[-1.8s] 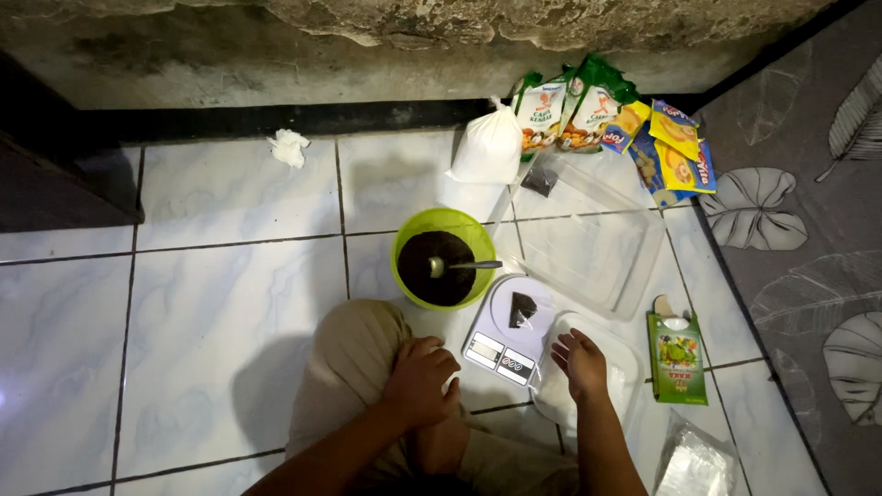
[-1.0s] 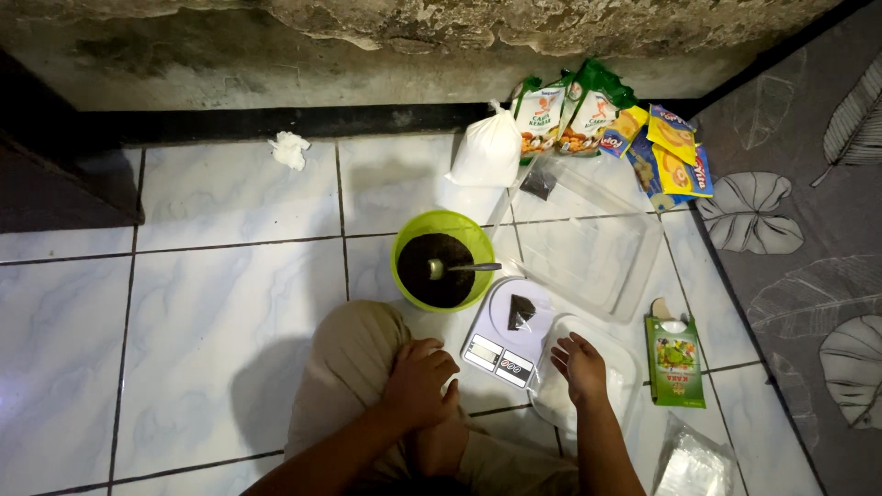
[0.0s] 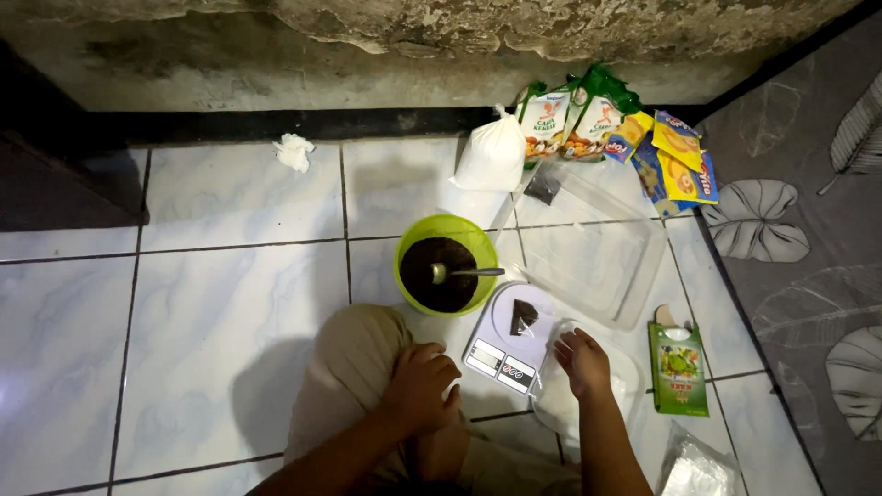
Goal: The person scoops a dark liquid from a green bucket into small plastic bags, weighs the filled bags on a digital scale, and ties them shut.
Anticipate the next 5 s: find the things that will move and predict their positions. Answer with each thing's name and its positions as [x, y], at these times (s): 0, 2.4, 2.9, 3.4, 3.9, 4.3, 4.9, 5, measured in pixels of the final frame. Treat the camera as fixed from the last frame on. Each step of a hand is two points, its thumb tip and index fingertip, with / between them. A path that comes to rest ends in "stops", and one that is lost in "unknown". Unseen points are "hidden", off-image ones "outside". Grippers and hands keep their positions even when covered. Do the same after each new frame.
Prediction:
small clear plastic bag: [524, 320] [543, 188] [540, 192] [548, 182] stops
small clear plastic bag: hidden hidden hidden hidden [605, 383] [600, 391] [608, 413] [609, 414]
right hand: [567, 336]/[574, 332] [532, 226]/[542, 216] [531, 225]/[530, 211] [599, 285]/[604, 270] [606, 403]/[610, 396] [602, 398]/[627, 400] [633, 411]/[630, 409] [633, 413]/[629, 407]

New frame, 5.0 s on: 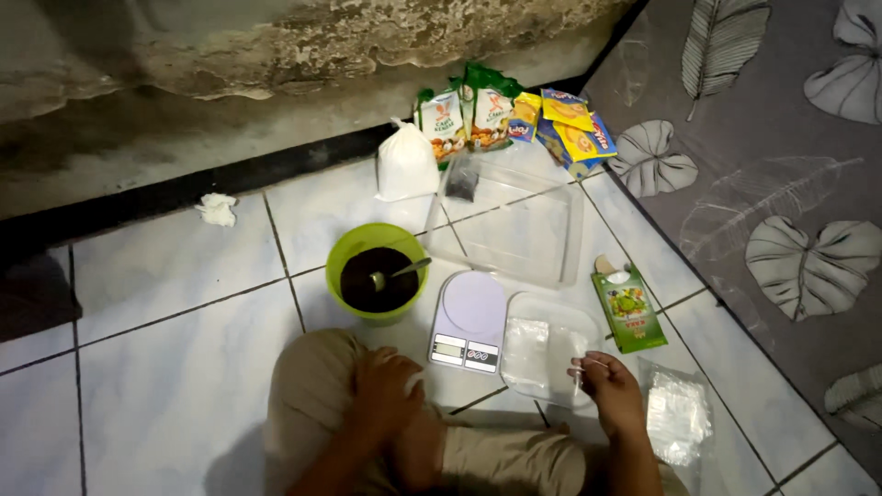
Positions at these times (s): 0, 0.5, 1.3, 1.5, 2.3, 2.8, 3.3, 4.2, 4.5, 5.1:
small clear plastic bag: [568, 372] [474, 361] [460, 380] [461, 391] [452, 395] [453, 402] [450, 404] [444, 401] [450, 402] [460, 403]
left hand: [423, 387]/[421, 372] [459, 366]/[453, 344] [456, 388]/[437, 348] [454, 381]/[452, 361] [448, 375]/[443, 364] [443, 381]/[448, 380] [436, 373]/[438, 379] [444, 367]/[449, 360] [446, 370]/[450, 362] [427, 404]/[438, 363]
right hand: [587, 364]/[584, 360] [496, 372]/[494, 346] [475, 389]/[484, 355] [476, 394]/[484, 381] [461, 412]/[452, 388] [457, 423]/[441, 387] [462, 421]/[450, 379] [490, 392]/[460, 398] [474, 395]/[464, 388] [480, 409]/[471, 397]

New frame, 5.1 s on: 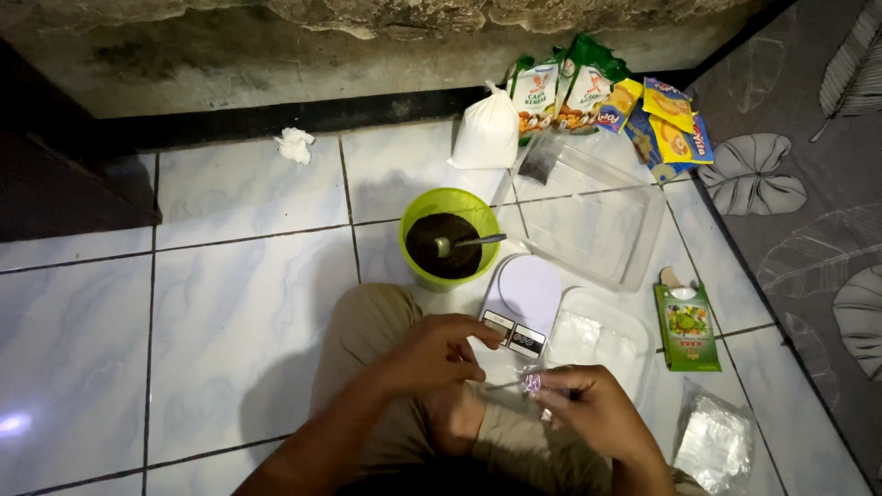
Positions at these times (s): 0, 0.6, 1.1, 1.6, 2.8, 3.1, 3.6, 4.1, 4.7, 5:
small clear plastic bag: [513, 384] [527, 395] [521, 390] [520, 375] [425, 332] [411, 313] [417, 259] [443, 234] [446, 234] [437, 233]
metal spoon: [466, 242] [466, 242] [466, 242] [466, 242] [446, 245] [443, 245] [467, 230] [483, 219] [455, 221] [467, 207]
left hand: [481, 378]/[500, 342] [529, 392]/[529, 372] [528, 389]/[527, 388] [512, 364]/[513, 369] [408, 323]/[413, 320] [396, 314]/[406, 310] [403, 257]/[403, 260] [433, 221]/[438, 229] [440, 231]/[439, 232] [428, 234]/[431, 232]
right hand: [531, 395]/[522, 381] [527, 391]/[512, 376] [526, 385]/[510, 383] [551, 385]/[525, 381] [451, 258]/[452, 259] [446, 255]/[455, 261] [480, 244]/[479, 247] [495, 235]/[494, 237] [474, 231]/[483, 238] [493, 215]/[499, 227]

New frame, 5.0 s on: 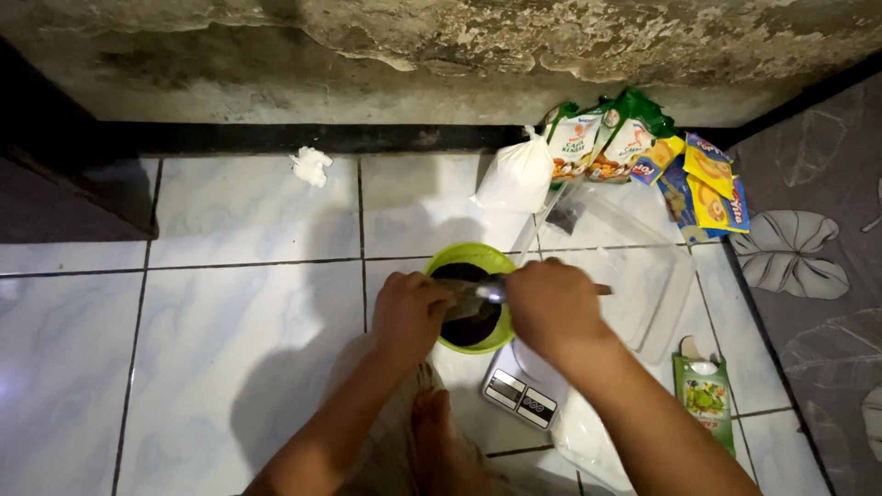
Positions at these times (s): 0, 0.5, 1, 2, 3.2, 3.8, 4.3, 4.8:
small clear plastic bag: [459, 298] [443, 301] [441, 304] [463, 304] [447, 297] [463, 315] [523, 356] [558, 405]
metal spoon: [502, 291] [473, 298] [485, 299] [514, 302] [474, 285] [486, 303] stops
left hand: [449, 298]/[452, 296] [424, 301]/[428, 301] [422, 302]/[426, 302] [457, 299]/[455, 298] [444, 297]/[443, 294] [484, 299]/[467, 272] [510, 351]/[510, 347] [547, 387]/[546, 388]
right hand: [526, 295]/[530, 306] [486, 294]/[491, 301] [460, 316]/[465, 306] [521, 311]/[524, 311] [486, 292]/[481, 287] [468, 318]/[470, 288] [552, 359]/[513, 344] [598, 403]/[570, 386]

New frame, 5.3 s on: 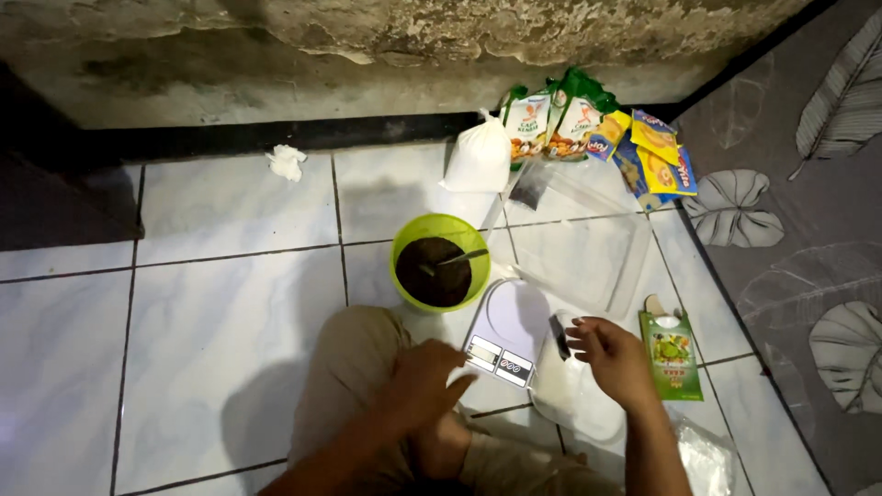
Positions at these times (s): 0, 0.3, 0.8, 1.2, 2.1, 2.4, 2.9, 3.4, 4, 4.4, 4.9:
small clear plastic bag: [562, 336] [520, 322] [513, 310] [513, 310] [513, 310] [514, 312] [528, 307] [512, 324] [474, 292] stops
left hand: [473, 378]/[470, 358] [460, 397]/[452, 393] [458, 397]/[450, 396] [459, 398]/[452, 394] [456, 400]/[453, 394] [459, 397]/[451, 394] [460, 393]/[455, 390] [506, 344]/[507, 334] [477, 307]/[485, 307] stops
right hand: [585, 327]/[572, 325] [544, 318]/[536, 319] [575, 348]/[574, 344] [562, 392]/[555, 387] [548, 347]/[554, 343] [538, 338]/[537, 334] [547, 314]/[546, 318] [541, 296]/[539, 298] [470, 268]/[458, 267] [465, 267]/[455, 263] [463, 265]/[454, 262]

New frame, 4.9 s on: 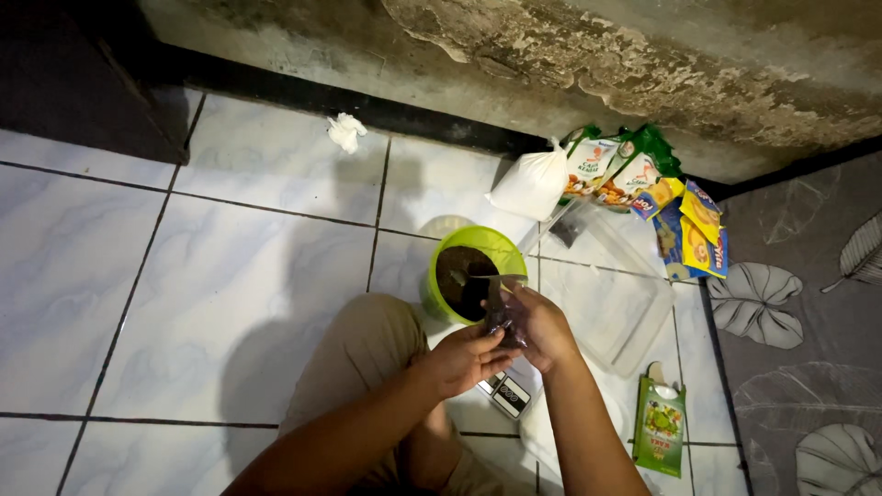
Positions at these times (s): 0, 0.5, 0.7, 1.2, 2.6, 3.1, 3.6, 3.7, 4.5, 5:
small clear plastic bag: [506, 313] [506, 313] [506, 313] [505, 315] [504, 317] [505, 318] [511, 321] [517, 328] [541, 344] [545, 351]
left hand: [506, 329]/[510, 329] [506, 329]/[509, 331] [507, 329]/[509, 331] [507, 331]/[509, 333] [507, 333]/[508, 336] [508, 334]/[508, 336] [509, 335]/[504, 312] [507, 333]/[519, 319] [461, 403]/[464, 391] [460, 402]/[463, 390]
right hand: [509, 283]/[497, 276] [508, 284]/[496, 277] [508, 287]/[497, 279] [513, 288]/[503, 279] [513, 292]/[502, 285] [512, 292]/[502, 285] [551, 325]/[540, 308] [560, 333]/[547, 316] [562, 351]/[555, 345] [575, 380]/[577, 379]

